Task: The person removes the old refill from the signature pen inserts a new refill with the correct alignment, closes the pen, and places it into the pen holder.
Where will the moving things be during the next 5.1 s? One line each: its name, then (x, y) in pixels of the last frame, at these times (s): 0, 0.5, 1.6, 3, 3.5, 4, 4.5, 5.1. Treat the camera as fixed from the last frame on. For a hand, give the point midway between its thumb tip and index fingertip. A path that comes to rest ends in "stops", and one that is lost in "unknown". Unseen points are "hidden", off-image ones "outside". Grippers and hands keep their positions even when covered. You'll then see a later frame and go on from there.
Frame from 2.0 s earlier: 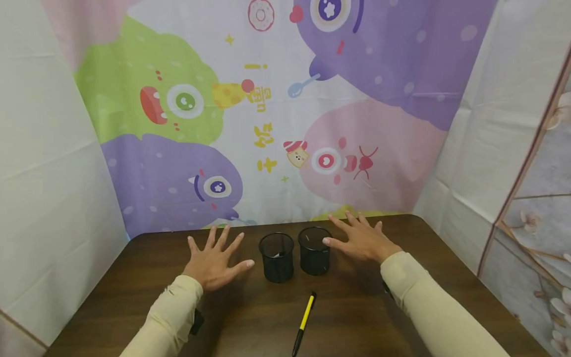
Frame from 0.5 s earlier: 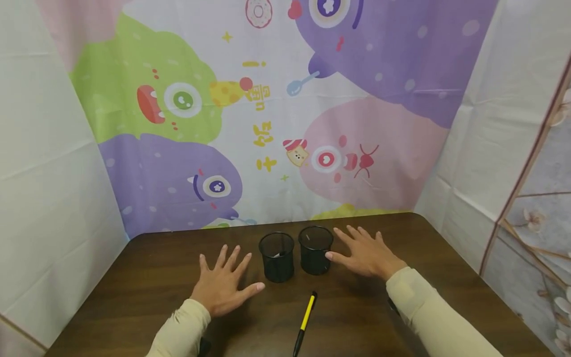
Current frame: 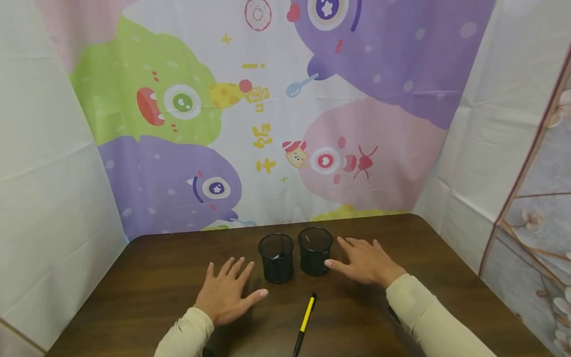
black pen front section with grip: (299, 342) (299, 342) (299, 342) (296, 334) (290, 324) (286, 315) (288, 300) (291, 289)
yellow pen barrel: (308, 312) (308, 312) (308, 312) (317, 318) (313, 313) (311, 308) (311, 294) (310, 286)
left hand: (258, 271) (265, 277) (285, 307) (286, 333) (283, 323) (281, 312) (284, 296) (286, 286)
right hand: (328, 246) (329, 255) (319, 267) (316, 274) (315, 274) (314, 274) (313, 274) (315, 279)

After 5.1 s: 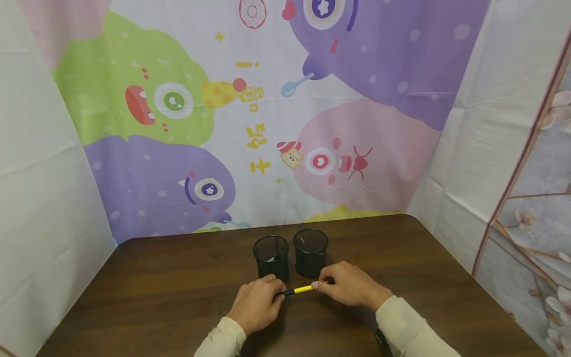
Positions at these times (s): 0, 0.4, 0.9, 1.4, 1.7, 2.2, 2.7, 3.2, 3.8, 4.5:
left hand: (281, 290) (287, 286) (292, 282) (289, 281) (289, 281) (292, 285) stops

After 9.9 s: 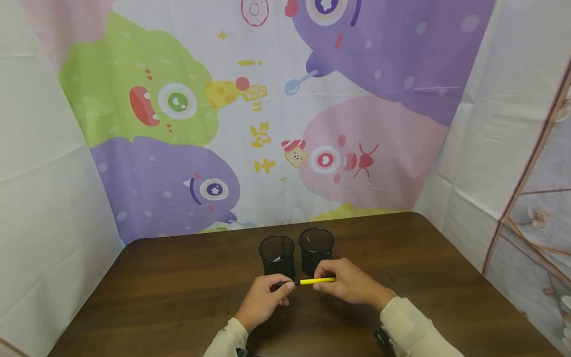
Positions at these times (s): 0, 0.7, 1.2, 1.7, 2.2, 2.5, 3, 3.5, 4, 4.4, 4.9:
yellow pen barrel: (318, 281) (309, 282) (310, 282) (315, 281) (316, 283) (316, 283) (315, 283) (305, 284) (305, 283) (313, 284) (305, 284)

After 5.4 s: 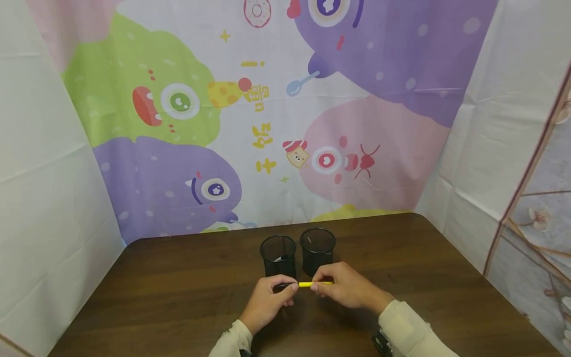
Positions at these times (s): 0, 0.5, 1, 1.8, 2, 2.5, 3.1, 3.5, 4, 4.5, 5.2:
yellow pen barrel: (313, 284) (318, 283) (319, 282) (320, 283) (318, 282) (321, 283) (327, 284) (330, 284) (339, 288) (344, 290) (347, 290)
right hand: (308, 283) (310, 283) (311, 282) (315, 282) (316, 282) (319, 283) (324, 285) (327, 285) (330, 284) (334, 284) (338, 287)

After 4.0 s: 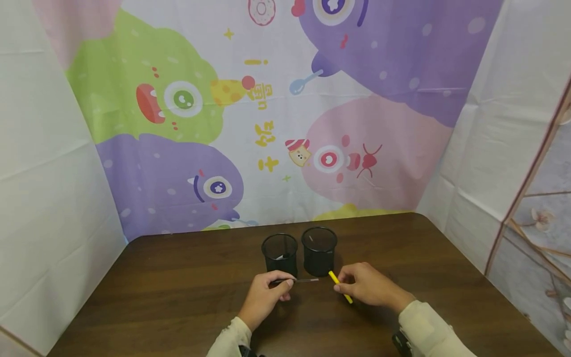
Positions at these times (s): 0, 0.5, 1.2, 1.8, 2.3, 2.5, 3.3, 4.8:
yellow pen barrel: (341, 287) (345, 288) (348, 289) (345, 287) (348, 294) (349, 294) (357, 302) hidden
right hand: (331, 283) (336, 283) (340, 286) (340, 286) (339, 285) (338, 283) (330, 278) (307, 284)

